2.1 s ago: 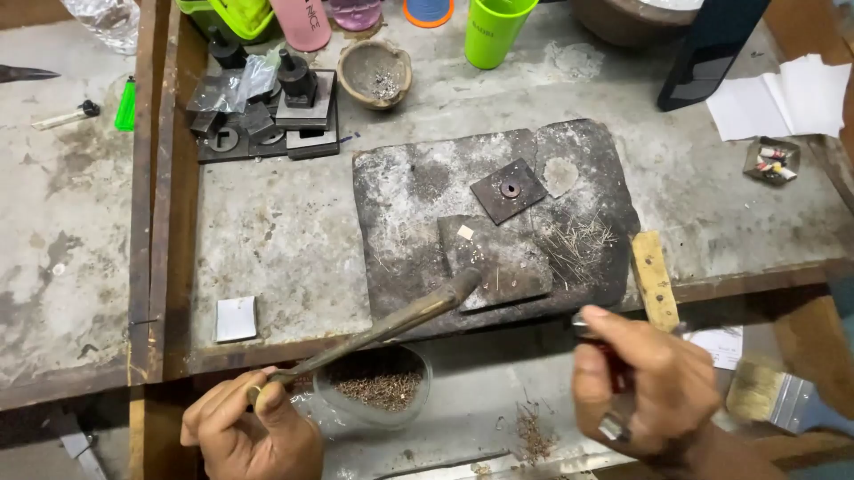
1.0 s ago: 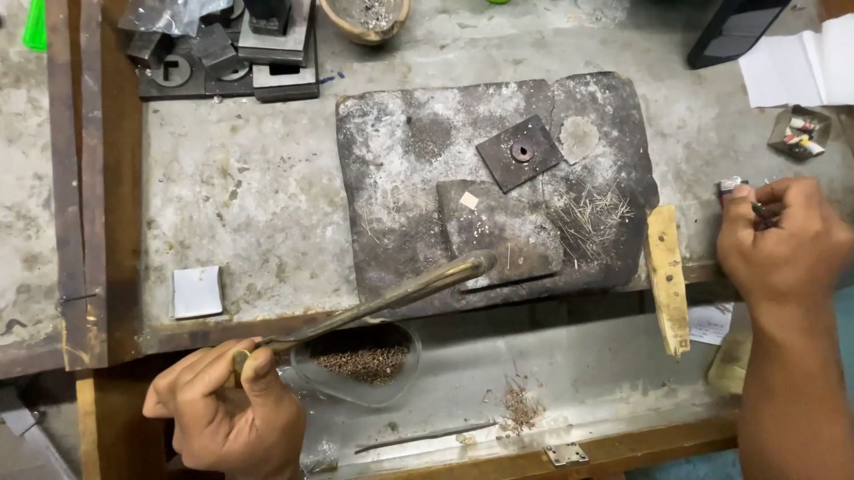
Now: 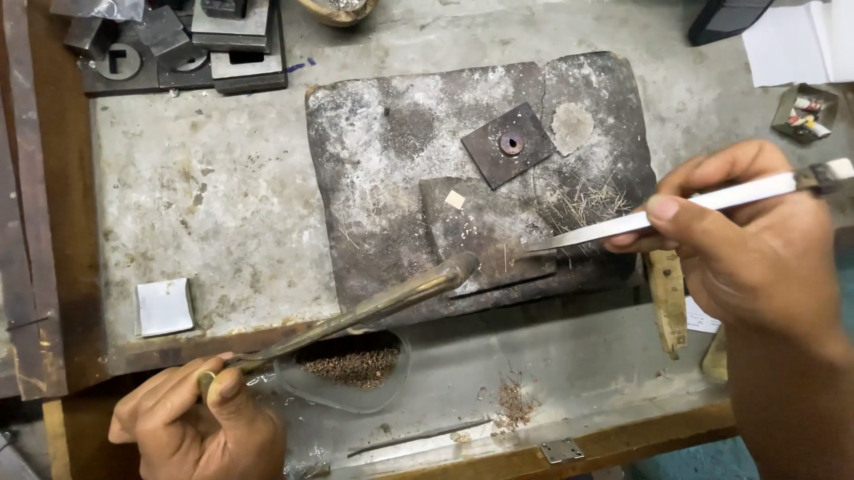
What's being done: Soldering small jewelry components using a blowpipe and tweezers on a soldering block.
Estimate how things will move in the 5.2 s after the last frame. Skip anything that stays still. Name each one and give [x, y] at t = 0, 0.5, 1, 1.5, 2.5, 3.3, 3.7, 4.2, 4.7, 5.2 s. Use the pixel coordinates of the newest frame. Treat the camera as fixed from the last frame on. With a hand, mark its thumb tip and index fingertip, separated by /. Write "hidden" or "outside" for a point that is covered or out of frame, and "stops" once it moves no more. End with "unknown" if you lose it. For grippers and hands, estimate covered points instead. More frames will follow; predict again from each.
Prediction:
brass blowpipe torch: [350, 319] [346, 323] [345, 318] [342, 318] [354, 326] [360, 326] [364, 332] [364, 329] [352, 329] [334, 330]
steel tweezers: [687, 208] [629, 163] [653, 274] [633, 182] [622, 267] [609, 274] stops
left hand: [222, 365]/[209, 377] [215, 371]/[206, 378] [212, 362]/[210, 368] [212, 361]/[209, 364] [217, 360]/[214, 363] [227, 357]/[224, 357] [226, 360]/[219, 361] [227, 362]/[216, 361] [218, 364]/[207, 363] [195, 369]/[197, 365]
right hand: [659, 207]/[698, 188] [587, 173]/[616, 150] [656, 278]/[685, 263] [602, 182]/[640, 157] [626, 267]/[643, 256] [618, 275]/[638, 266] stops

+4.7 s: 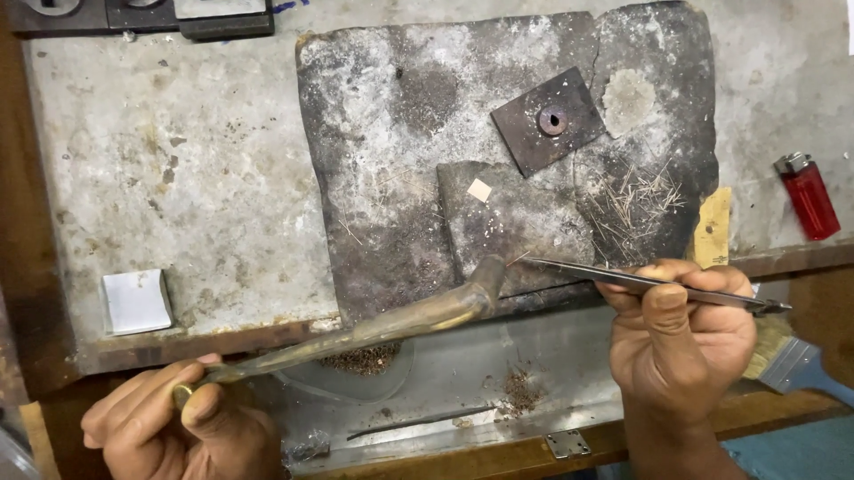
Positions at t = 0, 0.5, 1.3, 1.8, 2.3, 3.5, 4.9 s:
brass blowpipe torch: [354, 337] [334, 336] [333, 329] [297, 330] [251, 322] [294, 330] [365, 337]
steel tweezers: [654, 284] [656, 286] [653, 403] [680, 354] [691, 295] [714, 263] [692, 304]
left hand: [196, 388]/[186, 378] [169, 393]/[175, 378] [185, 390]/[207, 376] [133, 421]/[139, 396] [73, 444]/[78, 419] [128, 418]/[132, 406] [219, 387]/[209, 379]
right hand: [667, 292]/[695, 278] [664, 291]/[693, 280] [611, 401]/[639, 397] [638, 354]/[705, 348] [654, 293]/[740, 299] [722, 270]/[782, 254] [699, 309]/[740, 300]

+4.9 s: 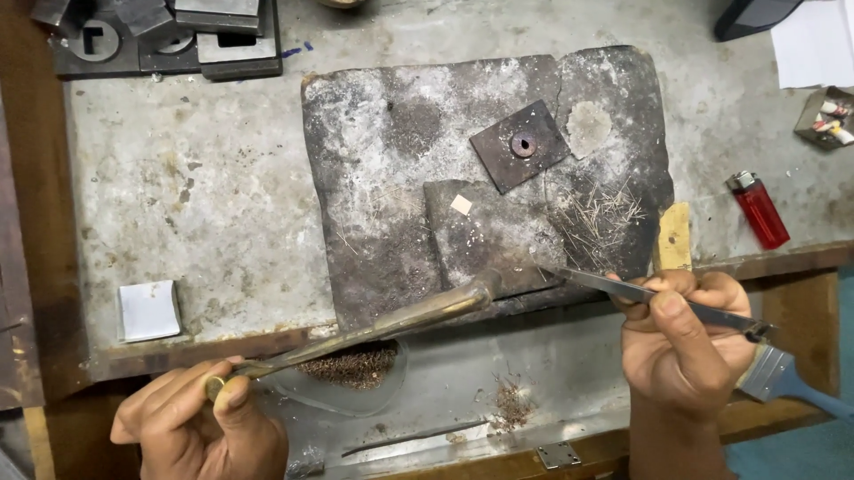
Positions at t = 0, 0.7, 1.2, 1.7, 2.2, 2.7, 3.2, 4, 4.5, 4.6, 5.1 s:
brass blowpipe torch: [363, 336] [370, 325] [375, 322] [384, 316] [392, 318] [394, 321] [394, 322] [396, 320] [398, 320] [397, 321] [384, 319]
steel tweezers: [657, 300] [647, 305] [648, 305] [654, 313] [649, 293] stops
left hand: [230, 378]/[219, 374] [249, 365]/[234, 368] [256, 363]/[237, 367] [265, 357]/[246, 363] [272, 352]/[257, 356] [271, 355]/[261, 353] [270, 356]/[258, 354] [276, 352]/[263, 350] [278, 353]/[262, 349] [279, 354]/[264, 349] [262, 358]/[248, 352]
right hand: [664, 304]/[696, 293] [655, 305]/[688, 302] [656, 306]/[688, 300] [665, 322]/[700, 317] [660, 302]/[691, 297] [652, 305]/[682, 298] stops

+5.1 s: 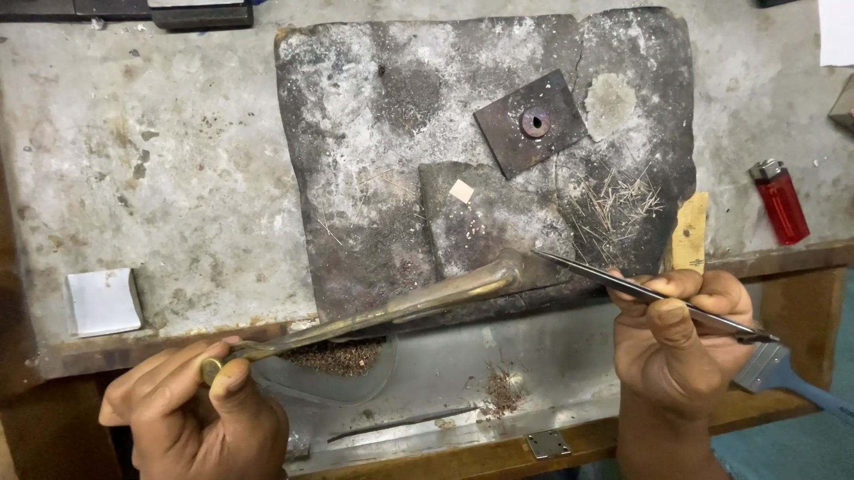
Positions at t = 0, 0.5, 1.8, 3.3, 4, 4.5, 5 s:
brass blowpipe torch: [371, 317] [345, 317] [343, 323] [334, 324] [337, 318] stops
steel tweezers: [654, 296] [665, 320] [660, 301] [629, 319] [657, 309] [655, 318] [653, 347]
left hand: [230, 365]/[215, 356] [198, 376]/[187, 371] [192, 389]/[178, 384] [191, 372]/[172, 381] [194, 372]/[176, 374] [191, 370]/[172, 374] [181, 371]/[166, 377]
right hand: [663, 307]/[696, 299] [678, 325]/[710, 319] [666, 304]/[710, 308] [633, 335]/[677, 334] [654, 316]/[706, 330] [651, 332]/[701, 337] [653, 376]/[679, 387]

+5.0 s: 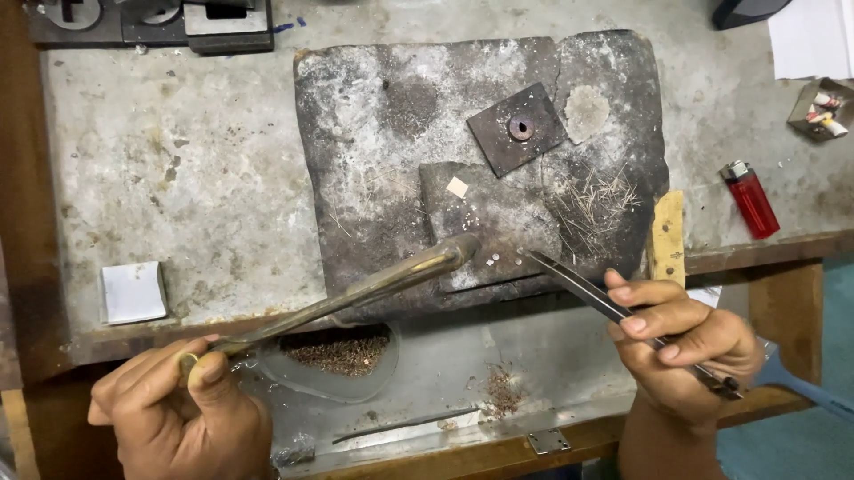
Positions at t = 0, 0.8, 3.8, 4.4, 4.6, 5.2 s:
brass blowpipe torch: [340, 301] [326, 302] hidden [303, 330] [290, 332] [278, 332]
steel tweezers: [634, 324] [770, 317] [714, 300] [684, 312] [718, 300] [705, 294]
right hand: [636, 351]/[658, 358] [756, 317]/[797, 314] [670, 284]/[722, 299] [641, 309]/[702, 311] [673, 284]/[734, 296] [659, 280]/[714, 290]

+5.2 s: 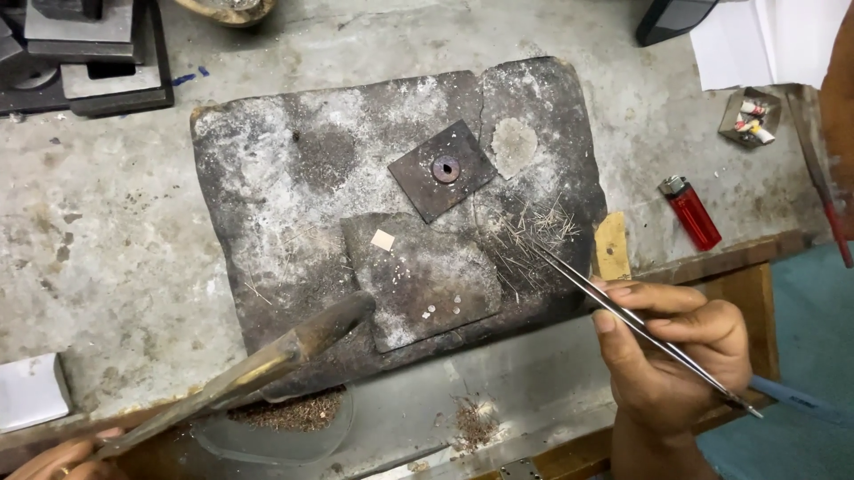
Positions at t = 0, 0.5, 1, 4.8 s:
steel tweezers: [646, 331] [642, 316] [649, 295] [625, 321]
left hand: [115, 466]/outside [71, 454]/outside [113, 475]/outside unknown
right hand: [601, 317]/[653, 326] [597, 306]/[651, 312] [609, 291]/[657, 287] [585, 321]/[635, 313]

